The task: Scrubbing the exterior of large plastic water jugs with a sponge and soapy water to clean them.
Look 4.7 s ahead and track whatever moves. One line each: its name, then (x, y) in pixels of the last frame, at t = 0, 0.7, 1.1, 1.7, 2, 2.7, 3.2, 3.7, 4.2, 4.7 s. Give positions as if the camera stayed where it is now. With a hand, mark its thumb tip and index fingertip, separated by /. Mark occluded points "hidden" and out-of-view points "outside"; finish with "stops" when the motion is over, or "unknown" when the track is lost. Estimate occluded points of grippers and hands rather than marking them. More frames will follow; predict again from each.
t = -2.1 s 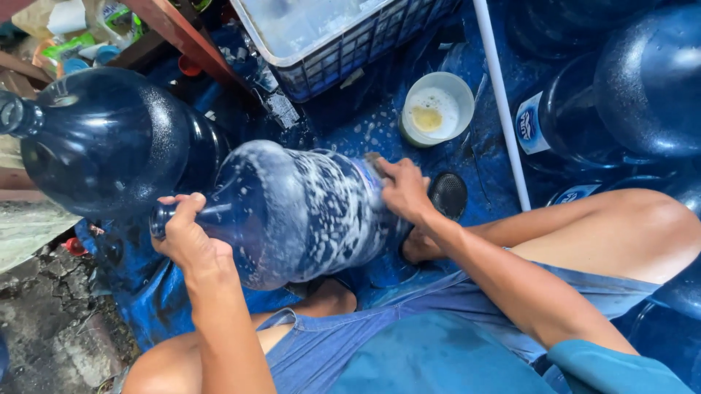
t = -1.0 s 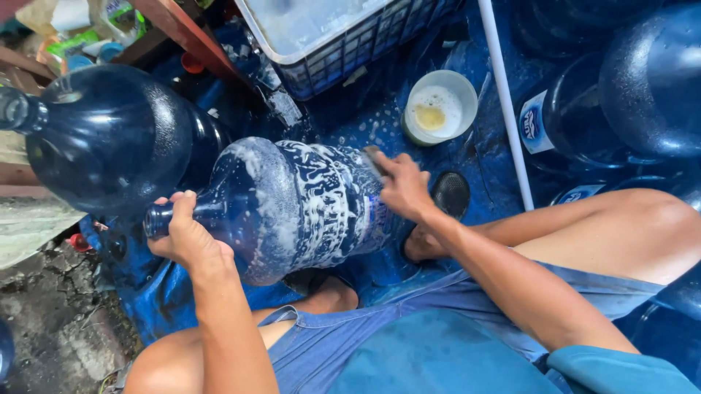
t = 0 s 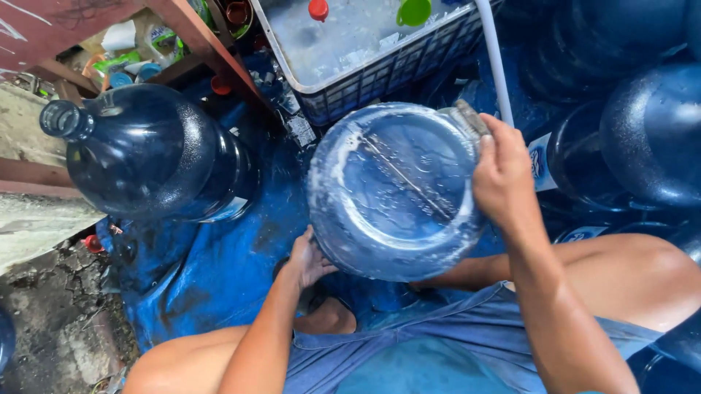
soapy blue water jug: (394, 195) (369, 202) (362, 210) (359, 211) (362, 201) (359, 210) (361, 206) (374, 207) (368, 200) (361, 205)
wooden scrub brush: (471, 120) (396, 159) (388, 183) (361, 234) (346, 189) (396, 146) (370, 176) (354, 170) (353, 248) (396, 226)
left hand: (309, 224)/(332, 234) (302, 189)/(301, 152) (294, 200)/(296, 164) (280, 213)/(279, 177) (292, 216)/(286, 177) (296, 234)/(290, 194) (296, 208)/(298, 168) (306, 195)/(318, 157) (291, 182)/(302, 149) (287, 184)/(298, 151)
right hand: (489, 138)/(479, 114) (429, 181)/(392, 156) (448, 209)/(380, 177) (431, 262)/(357, 229) (403, 208)/(345, 184) (451, 187)/(390, 142) (441, 211)/(371, 168) (417, 183)/(354, 165) (427, 253)/(356, 241) (481, 250)/(396, 210)

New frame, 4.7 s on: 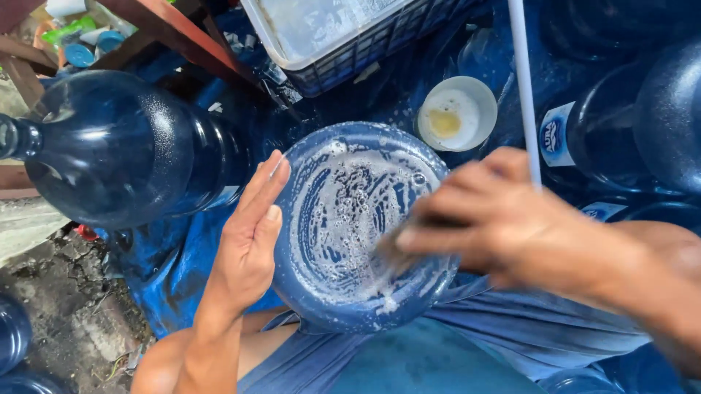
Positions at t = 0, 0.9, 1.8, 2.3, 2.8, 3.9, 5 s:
soapy blue water jug: (364, 227) (315, 187) (292, 177) (290, 182) (292, 186) (304, 210) (294, 198)
wooden scrub brush: (403, 245) (446, 107) (350, 247) (391, 205) (356, 232) (400, 168) (391, 206)
left hand: (276, 209)/(287, 166) (338, 197)/(315, 134) (315, 164)/(277, 117) (317, 165)/(264, 126) (321, 172)/(271, 129) (318, 209)/(307, 153) (325, 195)/(312, 142)
right hand: (498, 267)/(404, 235) (465, 130)/(445, 92) (374, 267)/(353, 255) (395, 233)/(402, 208) (381, 253)/(362, 234) (434, 193)/(411, 169) (402, 225)/(404, 206)

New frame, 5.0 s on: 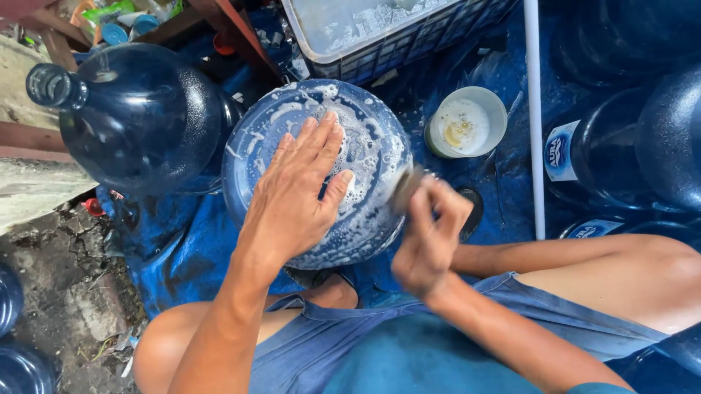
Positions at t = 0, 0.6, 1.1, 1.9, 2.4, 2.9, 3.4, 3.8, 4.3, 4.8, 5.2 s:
soapy blue water jug: (319, 175) (313, 173) (330, 186) (317, 180) (318, 177) (316, 173) (318, 179) (324, 184) (336, 195) (327, 198) (322, 192)
wooden scrub brush: (409, 190) (416, 179) (374, 242) (418, 180) (382, 243) (416, 189) (402, 227) (422, 199) (381, 234) (425, 175) (421, 196)
left hand: (349, 174)/(340, 125) (337, 171)/(331, 122) (350, 193)/(367, 153) (343, 184)/(338, 134) (343, 177)/(338, 130) (343, 171)/(335, 122) (347, 186)/(349, 141) (352, 195)/(361, 152) (345, 197)/(373, 166) (343, 193)/(346, 143) (345, 186)/(348, 139)
right hand: (417, 210)/(422, 190) (419, 206)/(430, 176) (421, 253)/(371, 244) (422, 208)/(433, 178) (392, 271)/(388, 249) (414, 212)/(434, 188) (411, 246)/(411, 229) (440, 225)/(431, 199) (418, 233)/(378, 230) (449, 207)/(437, 178) (429, 222)/(432, 201)

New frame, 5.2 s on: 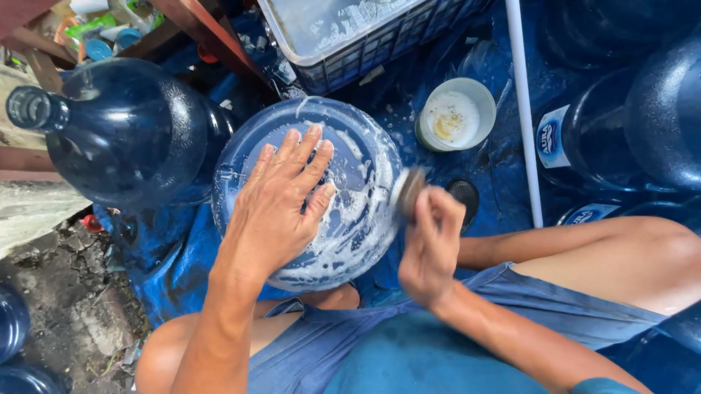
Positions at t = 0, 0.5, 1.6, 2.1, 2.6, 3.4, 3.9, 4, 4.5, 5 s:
soapy blue water jug: (308, 195) (304, 192) (293, 181) (297, 190) (311, 199) (330, 224) (341, 237) (335, 230) (317, 210) (299, 195)
wooden scrub brush: (409, 193) (407, 205) (399, 183) (398, 189) (397, 166) (385, 133) (299, 139) (343, 131) (419, 172) (373, 255)
left hand: (330, 188)/(330, 140) (333, 192)/(336, 149) (326, 163)/(315, 124) (332, 185)/(332, 142) (339, 204)/(353, 167) (361, 231)/(371, 186) (375, 240)/(386, 198) (367, 236)/(379, 192) (347, 212)/(343, 153) (334, 189)/(328, 141)
right hand: (419, 218)/(420, 197) (412, 235)/(421, 199) (399, 214)/(411, 184) (405, 220)/(409, 192) (415, 204)/(406, 163) (420, 153)/(381, 124) (369, 150)/(292, 138) (384, 144)/(336, 127) (434, 206)/(433, 167) (387, 275)/(379, 259)

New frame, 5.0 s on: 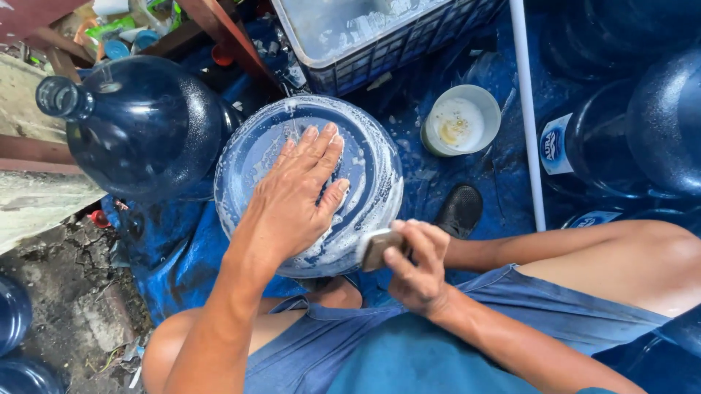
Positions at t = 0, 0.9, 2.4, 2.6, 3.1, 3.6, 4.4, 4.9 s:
soapy blue water jug: (310, 188) (303, 186) (297, 192) stops
wooden scrub brush: (381, 248) (409, 185) (385, 189) (369, 234) (397, 184) (371, 246) (394, 161) (382, 226)
left hand: (344, 183)/(340, 138) (339, 180)/(333, 135) (336, 197)/(344, 171) (335, 191)/(343, 166) (334, 190)/(340, 164) (335, 201)/(345, 187) (309, 202)/(338, 181) (313, 203)/(338, 189)
right hand: (394, 268)/(387, 251) (402, 212)/(419, 185) (414, 204)/(395, 188) (383, 251)/(379, 234) (395, 209)/(411, 181) (390, 260)/(375, 248) (418, 186)/(396, 155) (393, 249)/(395, 220)

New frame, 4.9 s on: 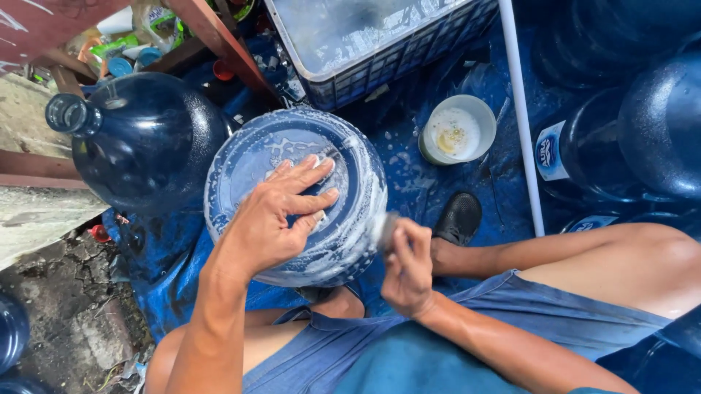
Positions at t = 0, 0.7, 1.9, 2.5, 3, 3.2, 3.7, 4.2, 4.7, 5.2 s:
soapy blue water jug: (297, 198) (301, 206) (334, 225) (362, 234) (339, 226) (330, 223) (327, 222) (351, 233) (348, 232) (354, 234)
wooden scrub brush: (386, 232) (403, 203) (335, 126) (286, 189) (416, 197) (427, 223) (415, 205) (293, 145) (278, 229) (278, 213)
left hand: (317, 210)/(342, 197) (327, 226)/(349, 208) (379, 241)/(393, 216) (406, 254)/(413, 244) (387, 243)/(402, 221) (375, 241)/(391, 219) (375, 243)/(389, 219) (401, 253)/(408, 232) (395, 246)/(409, 218) (399, 249)/(415, 224)
right hand: (396, 255)/(398, 227) (410, 229)/(413, 189) (376, 132)/(320, 112) (338, 191)/(278, 189) (442, 236)/(413, 193) (439, 261)/(432, 213) (427, 239)/(416, 194) (343, 147)/(270, 144) (311, 217)/(277, 232) (322, 194)/(278, 210)

